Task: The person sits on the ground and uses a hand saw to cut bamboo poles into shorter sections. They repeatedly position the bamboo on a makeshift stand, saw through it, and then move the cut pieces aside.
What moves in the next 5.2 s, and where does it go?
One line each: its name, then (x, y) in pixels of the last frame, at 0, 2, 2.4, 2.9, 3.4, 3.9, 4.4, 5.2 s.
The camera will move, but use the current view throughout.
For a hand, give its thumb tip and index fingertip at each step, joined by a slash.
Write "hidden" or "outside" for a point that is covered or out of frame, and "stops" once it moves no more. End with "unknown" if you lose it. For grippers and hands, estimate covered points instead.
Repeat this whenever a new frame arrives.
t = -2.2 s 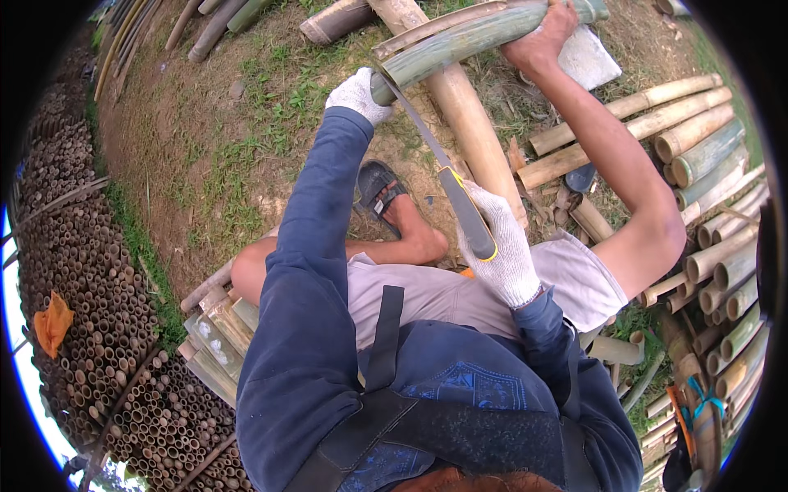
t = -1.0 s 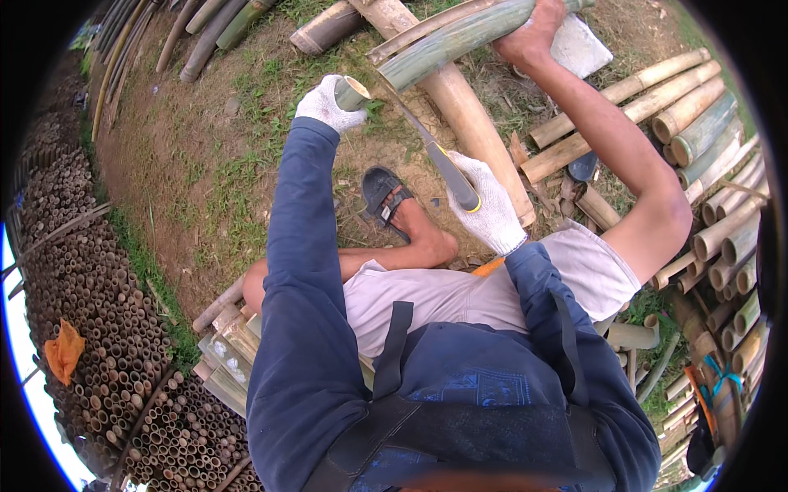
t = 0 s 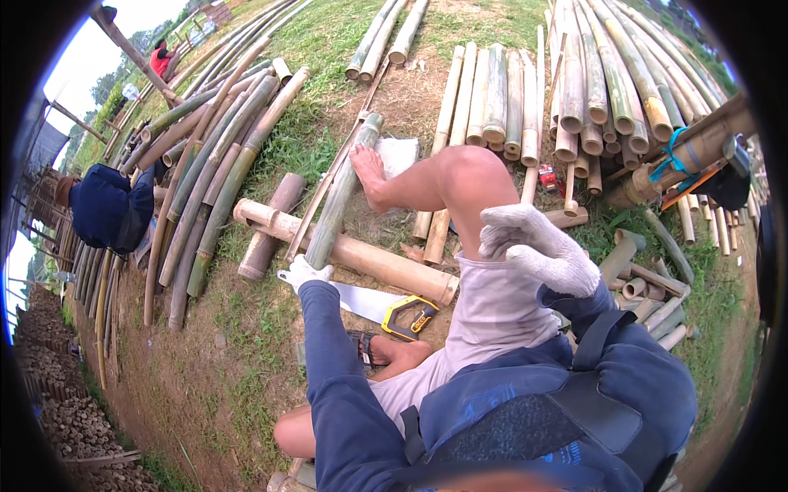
thick green bamboo pole: (342, 191) (530, 115) stops
long tan bamboo pole: (445, 123) (445, 123) (445, 123) (445, 123) (422, 147) (384, 202) (346, 199) (340, 223)
left hand: (330, 269)/(305, 259) (387, 311)/(389, 314) (379, 296)/(382, 298) (379, 292)/(384, 292) (378, 270)/(374, 267) (328, 296)/(333, 290) (305, 309)/(308, 310) (320, 307)/(311, 315)
right hand: (510, 255)/(489, 216) (520, 128)/(541, 119) (435, 218)/(437, 204) (425, 247)/(413, 242) (403, 254)/(386, 246) (403, 190)/(403, 195) (356, 216)/(355, 214) (332, 203)/(339, 195)

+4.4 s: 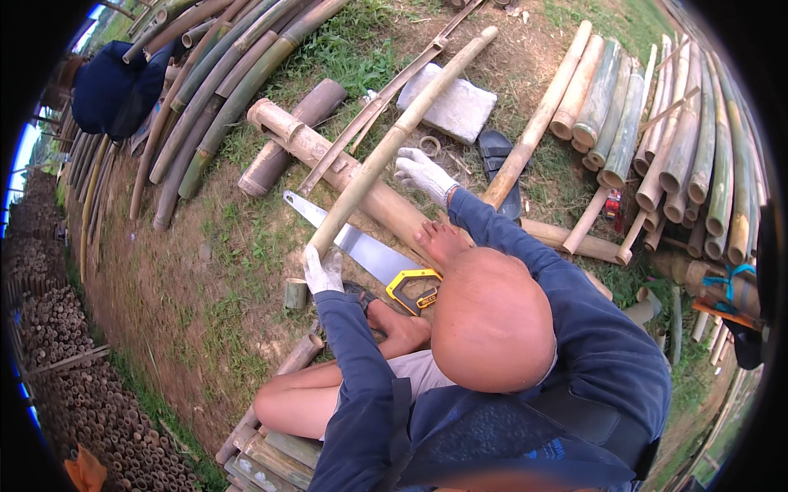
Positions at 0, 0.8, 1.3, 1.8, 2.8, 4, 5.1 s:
long tan bamboo pole: (394, 138) (353, 164) (372, 137) (386, 140) (399, 161) (353, 186) (379, 142)
brown split bamboo slat: (367, 113) (367, 113) (354, 100) (348, 109) stops
thin pale bamboo strip: (425, 55) (425, 55) (405, 64) (442, 78) (429, 160) (530, 112) (519, 96)
left hand: (306, 247)/(309, 246) (324, 251)/(311, 253) (324, 253)/(311, 254) (315, 243)/(310, 246) (318, 243)/(333, 239) (299, 262)/(294, 259) (337, 253)/(307, 243)
right hand: (398, 160)/(397, 153) (370, 126)/(380, 119) (363, 107)/(366, 108) (416, 105)/(424, 108) (361, 230)/(377, 234) (515, 158)/(531, 146) (373, 106)/(370, 104)

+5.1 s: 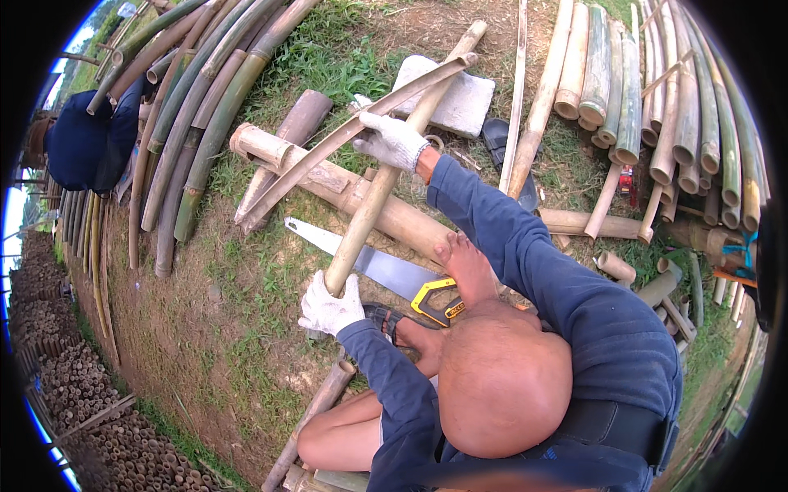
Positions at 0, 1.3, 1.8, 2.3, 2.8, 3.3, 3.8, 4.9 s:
long tan bamboo pole: (392, 166) (393, 152) (359, 207) (373, 175) (346, 226) (351, 214) (345, 230) (342, 229)
brown split bamboo slat: (351, 128) (434, 104) (406, 125) (407, 126) (354, 202) (369, 208) (355, 233) (362, 212)
left hand: (354, 278)/(321, 272) (349, 287)/(319, 280) (346, 280)/(309, 269) (387, 215)/(350, 189) (338, 252)/(329, 241) (346, 229)/(342, 223) (342, 227)/(345, 223) (341, 248)/(323, 234)
right hand: (366, 113)/(362, 111) (430, 82)/(457, 72) (399, 98)/(440, 82) (401, 104)/(439, 90) (370, 187)/(363, 167) (523, 252)/(514, 227) (662, 219)/(668, 178) (451, 312)/(445, 301)

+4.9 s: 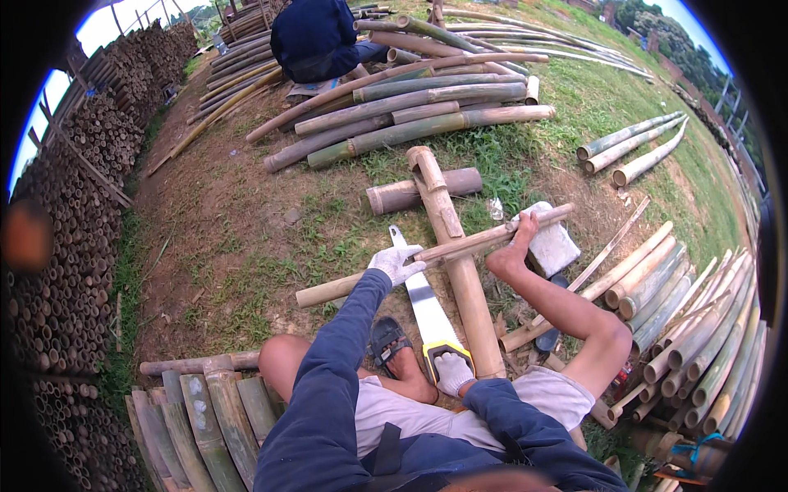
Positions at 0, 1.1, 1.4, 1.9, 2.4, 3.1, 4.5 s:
hand saw with yellow and black handle: (428, 314) (451, 286) (432, 287) (441, 301) (456, 334) (451, 314) (416, 252)
left hand: (424, 265)/(419, 249) (376, 253)/(366, 244) (397, 288)/(385, 264) (391, 282)/(382, 265) stops
right hand: (440, 377)/(441, 367) (472, 362)/(477, 341) (437, 338)/(446, 327) (455, 354)/(464, 332) (473, 390)/(480, 364) (470, 367)/(477, 343) (430, 301)/(438, 276)

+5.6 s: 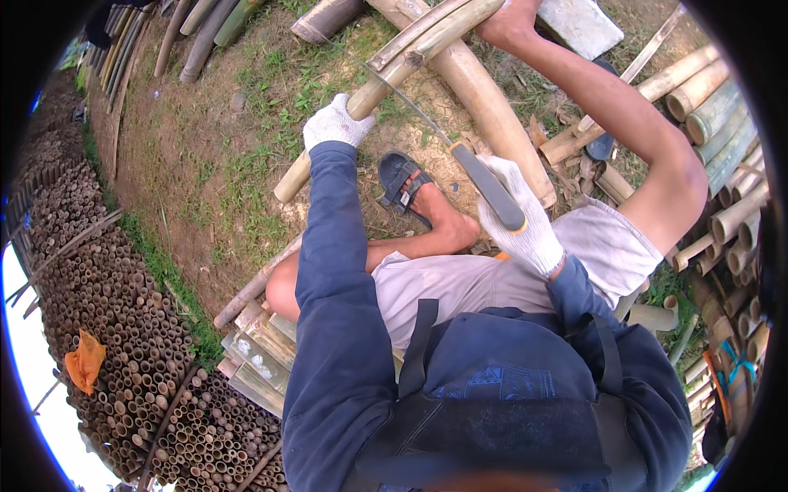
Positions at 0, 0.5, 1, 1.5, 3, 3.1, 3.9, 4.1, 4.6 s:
hand saw with yellow and black handle: (443, 135) (496, 206) (485, 190) (417, 114) (469, 175) (453, 152) (415, 110) (501, 207) (453, 152)
right hand: (481, 204)/(480, 160) (537, 279)/(540, 240) (517, 255)/(521, 213) (462, 192)/(462, 150) (508, 239)/(510, 197) (492, 216)/(493, 172) (448, 169)/(446, 133) (537, 281)/(541, 246) (489, 224)/(491, 186)

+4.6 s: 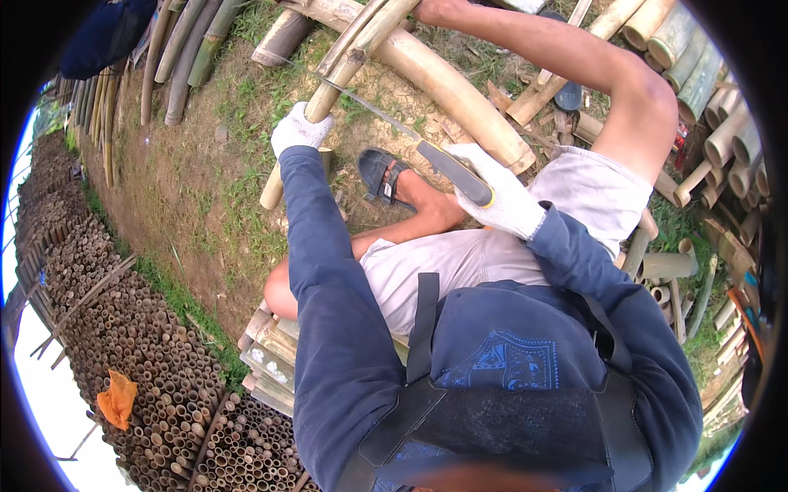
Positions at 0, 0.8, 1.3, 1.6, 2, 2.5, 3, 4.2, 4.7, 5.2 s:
hand saw with yellow and black handle: (406, 132) (451, 164) (439, 157) (407, 128) (406, 132) (417, 142) (396, 130) (384, 113) stops
long tan bamboo pole: (353, 58) (357, 58) (359, 55) (354, 55) (365, 58) (386, 36) (401, 18) outside (616, 21) (689, 47)
tan bamboo offcut: hidden hidden hidden hidden hidden (310, 159) (296, 152) (285, 138) stops
brown split bamboo slat: (351, 32) (351, 32) (351, 32) (351, 32) (351, 32) (351, 32) (351, 32) (351, 32) (351, 32) outside
left hand: (331, 115)/(312, 111) (334, 115)/(315, 111) (333, 113)/(315, 109) (330, 112)/(311, 106) (346, 116)/(325, 107) (356, 108)/(337, 92) (323, 101)/(304, 87) (426, 65)/(449, 67) (456, 107)/(448, 81) (325, 76)/(313, 71)
right hand: (460, 193)/(450, 154) (510, 228)/(499, 188) (496, 219)/(485, 177) (460, 183)/(447, 146) (457, 186)/(447, 145) (480, 212)/(471, 173) (457, 187)/(435, 163) (633, 72)/(621, 52) (585, 43)/(589, 43) (680, 56)/(695, 60)

